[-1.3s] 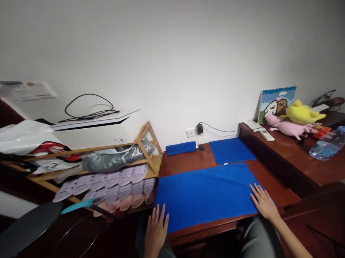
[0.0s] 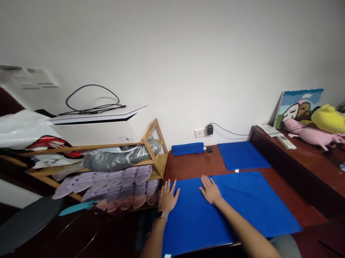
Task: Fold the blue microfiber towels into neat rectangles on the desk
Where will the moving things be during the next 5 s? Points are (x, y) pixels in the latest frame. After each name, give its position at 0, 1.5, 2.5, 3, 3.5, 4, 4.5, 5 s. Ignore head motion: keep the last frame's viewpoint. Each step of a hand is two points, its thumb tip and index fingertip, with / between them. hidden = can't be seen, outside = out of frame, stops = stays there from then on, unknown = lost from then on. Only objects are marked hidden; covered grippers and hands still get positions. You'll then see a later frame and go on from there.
right hand: (200, 187)/(200, 177) (192, 189)/(192, 178) (259, 179)/(262, 172) (255, 177)/(256, 171) (183, 191)/(184, 181) (253, 178)/(256, 172) (258, 179)/(260, 172) (186, 188)/(187, 177)

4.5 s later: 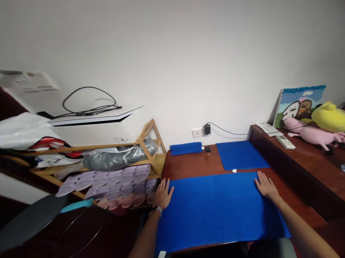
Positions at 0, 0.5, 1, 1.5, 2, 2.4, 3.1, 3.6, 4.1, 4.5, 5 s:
left hand: (172, 187)/(168, 179) (173, 188)/(169, 179) (172, 187)/(168, 179) (172, 187)/(168, 179) (169, 198)/(171, 188) (172, 222)/(174, 208) (173, 220)/(173, 205) (173, 220)/(173, 206) (171, 209)/(172, 201) (177, 190)/(176, 181) (177, 190)/(176, 181)
right hand: (256, 179)/(258, 172) (182, 188)/(183, 177) (229, 181)/(230, 172) (254, 178)/(254, 171) (213, 203)/(212, 189) (173, 221)/(174, 206) (279, 215)/(274, 196) (223, 200)/(222, 187) (186, 202)/(189, 189) (187, 195)/(189, 184) (248, 177)/(251, 171)

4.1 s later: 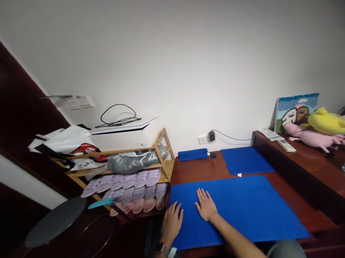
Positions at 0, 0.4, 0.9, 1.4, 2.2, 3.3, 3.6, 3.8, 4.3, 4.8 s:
left hand: (182, 208)/(182, 201) (186, 192)/(185, 184) (186, 192)/(185, 183) (184, 190)/(181, 182) (185, 191)/(182, 182) (183, 192)/(179, 183) stops
right hand: (195, 201)/(197, 190) (195, 195)/(197, 186) (253, 180)/(256, 174) (257, 180)/(261, 174) (198, 190)/(199, 182) (247, 177)/(250, 173) (191, 190)/(191, 181) (189, 191)/(190, 182) (262, 180)/(265, 174) (264, 176)/(263, 174)

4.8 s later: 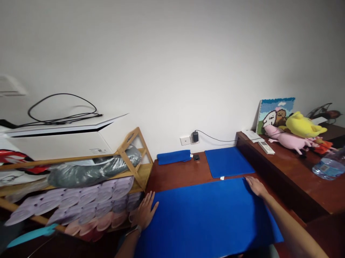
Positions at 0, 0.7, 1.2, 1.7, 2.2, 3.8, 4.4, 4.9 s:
blue microfiber towel: (206, 217) (213, 211) (214, 208) (208, 224) (179, 243) (148, 243) (153, 243) (185, 248)
left hand: (157, 203)/(155, 192) (192, 205)/(195, 200) (277, 235)/(286, 229) (257, 224)/(259, 222) (168, 255)/(171, 253) outside (84, 256)/(90, 252) (126, 230)/(120, 230)
right hand: (246, 180)/(245, 178) (248, 177)/(246, 177) (248, 176)/(245, 177) (246, 176)/(244, 177) (181, 178)/(178, 178) (141, 197)/(141, 199) (190, 189)/(190, 186) (219, 192)/(218, 191)

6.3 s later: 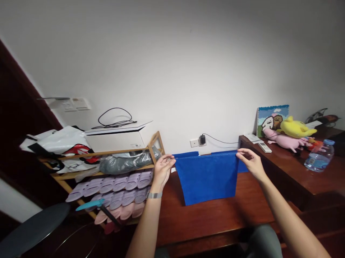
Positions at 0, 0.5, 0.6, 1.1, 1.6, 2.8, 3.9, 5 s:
blue microfiber towel: (208, 178) (207, 172) (207, 175) (206, 165) (208, 180) (205, 208) (202, 210) (202, 210)
left hand: (175, 160)/(171, 155) (178, 151)/(174, 148) (179, 150)/(175, 147) (176, 152)/(171, 148) (174, 158)/(170, 155) (182, 173)/(184, 174) (187, 177)/(186, 171) (198, 202)/(196, 193)
right hand: (237, 154)/(236, 151) (234, 147)/(234, 145) (233, 146)/(233, 143) (237, 147)/(236, 146) (241, 154)/(240, 154) (214, 168)/(213, 169) (207, 175)/(211, 170) (218, 196)/(214, 185)

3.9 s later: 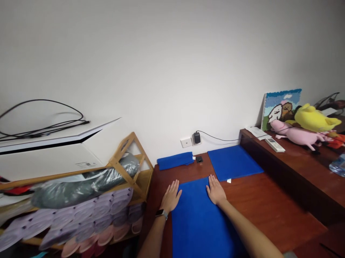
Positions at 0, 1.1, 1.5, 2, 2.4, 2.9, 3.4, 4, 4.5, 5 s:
left hand: (180, 190)/(179, 181) (197, 230)/(193, 214) (200, 226)/(199, 210) (209, 208)/(209, 196) (194, 205)/(191, 194) (176, 209)/(173, 196) (215, 202)/(211, 191) (176, 210)/(172, 198) (224, 214)/(220, 199) (179, 229)/(173, 213)
right hand: (206, 185)/(210, 176) (224, 219)/(217, 202) (221, 214)/(220, 199) (216, 200)/(216, 189) (216, 201)/(216, 189) (216, 197)/(217, 186) (217, 199)/(217, 187) (220, 208)/(221, 194) (223, 215)/(221, 200) (222, 213)/(223, 199)

